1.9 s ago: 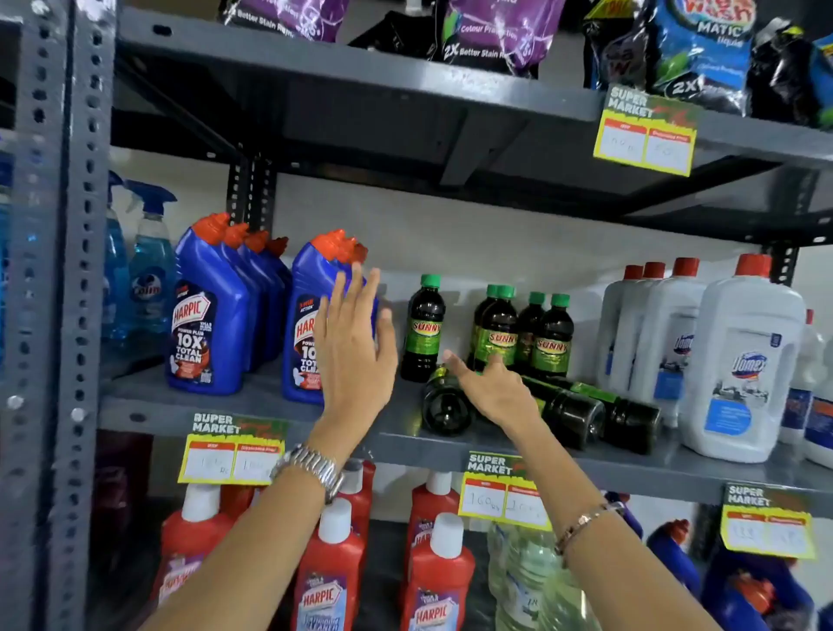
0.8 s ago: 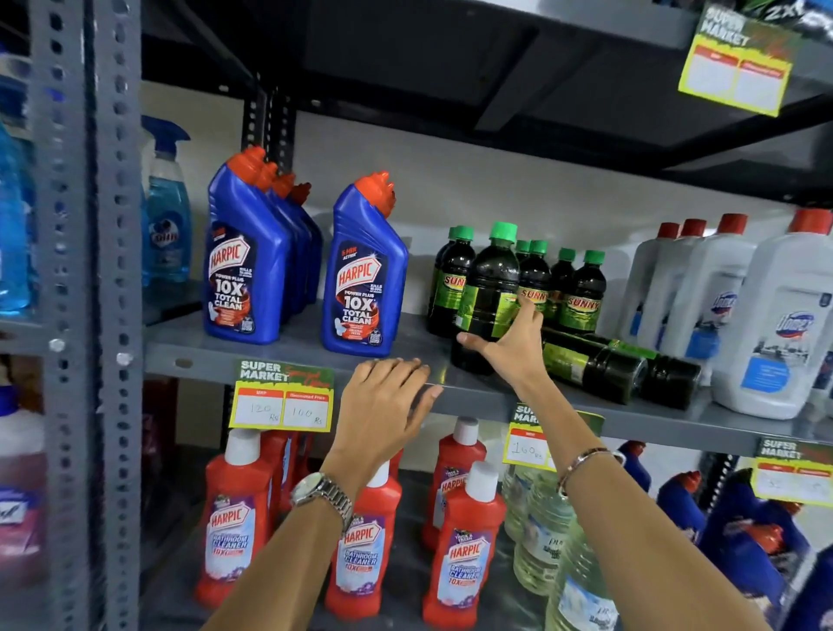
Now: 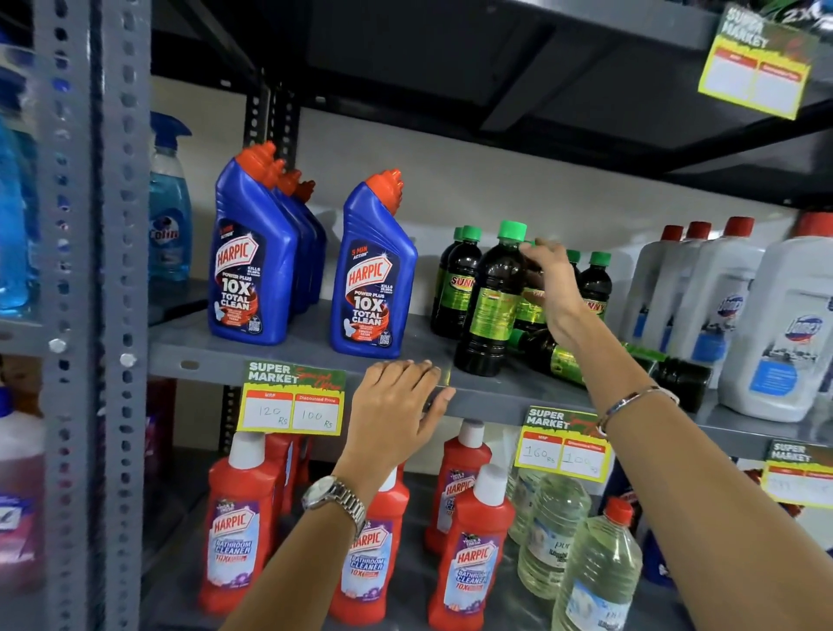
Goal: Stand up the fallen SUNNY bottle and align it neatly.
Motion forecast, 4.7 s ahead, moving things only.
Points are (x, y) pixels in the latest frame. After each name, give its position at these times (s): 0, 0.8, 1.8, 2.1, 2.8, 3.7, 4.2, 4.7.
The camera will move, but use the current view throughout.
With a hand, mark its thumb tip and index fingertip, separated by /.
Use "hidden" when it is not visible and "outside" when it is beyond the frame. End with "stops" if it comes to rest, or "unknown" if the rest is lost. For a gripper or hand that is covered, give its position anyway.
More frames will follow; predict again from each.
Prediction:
dark SUNNY bottle with green cap: (557, 358) (557, 358) (578, 361) (582, 361) (605, 322) stops
left hand: (446, 385)/(430, 372) (444, 389)/(428, 376) (560, 408)/(548, 388) (553, 408)/(543, 391) stops
right hand: (512, 249)/(529, 242) (491, 273)/(500, 253) (551, 356)/(573, 330) (554, 350)/(572, 325) (613, 285)/(641, 272) (600, 285)/(614, 252) (605, 282)/(603, 261) (602, 287)/(605, 271)

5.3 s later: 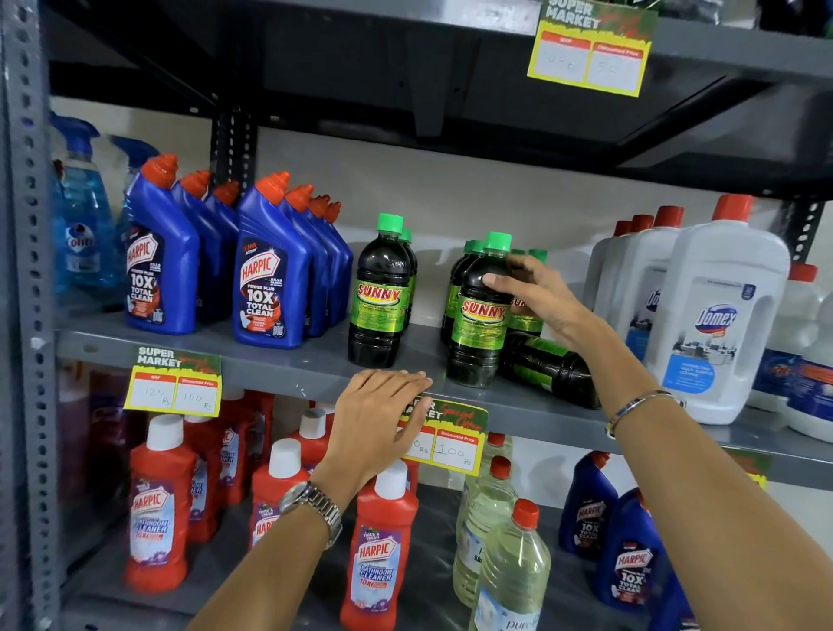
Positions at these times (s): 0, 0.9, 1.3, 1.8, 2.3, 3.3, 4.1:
dark SUNNY bottle with green cap: (549, 368) (567, 323) (574, 328) (576, 328) (570, 328) (573, 327) (561, 322)
left hand: (428, 398)/(427, 383) (503, 415)/(504, 398) (504, 416)/(503, 399) (504, 418)/(503, 399) (503, 417)/(504, 398) (490, 364)/(428, 310) (488, 372)/(460, 332)
right hand: (487, 276)/(495, 260) (556, 316)/(578, 314) (604, 283)/(637, 276) (576, 278)/(597, 263) (571, 286)/(581, 274) (535, 379)/(575, 342) (531, 378)/(546, 346)

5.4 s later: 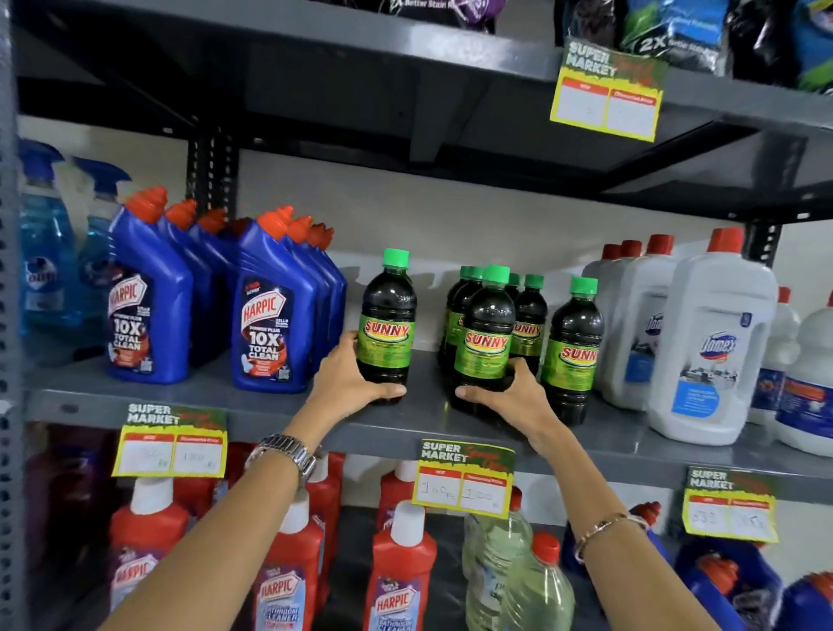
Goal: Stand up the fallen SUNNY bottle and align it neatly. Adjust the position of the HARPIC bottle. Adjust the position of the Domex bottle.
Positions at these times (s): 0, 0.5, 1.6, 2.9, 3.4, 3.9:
left hand: (405, 388)/(366, 333) (404, 386)/(358, 334) (229, 310)/(161, 268) (265, 329)/(219, 277) (671, 409)/(643, 348) (699, 420)/(661, 345)
right hand: (456, 389)/(495, 362) (453, 390)/(492, 364) (356, 386)/(388, 343) (397, 347)/(408, 329) (788, 404)/outside (795, 423)/outside

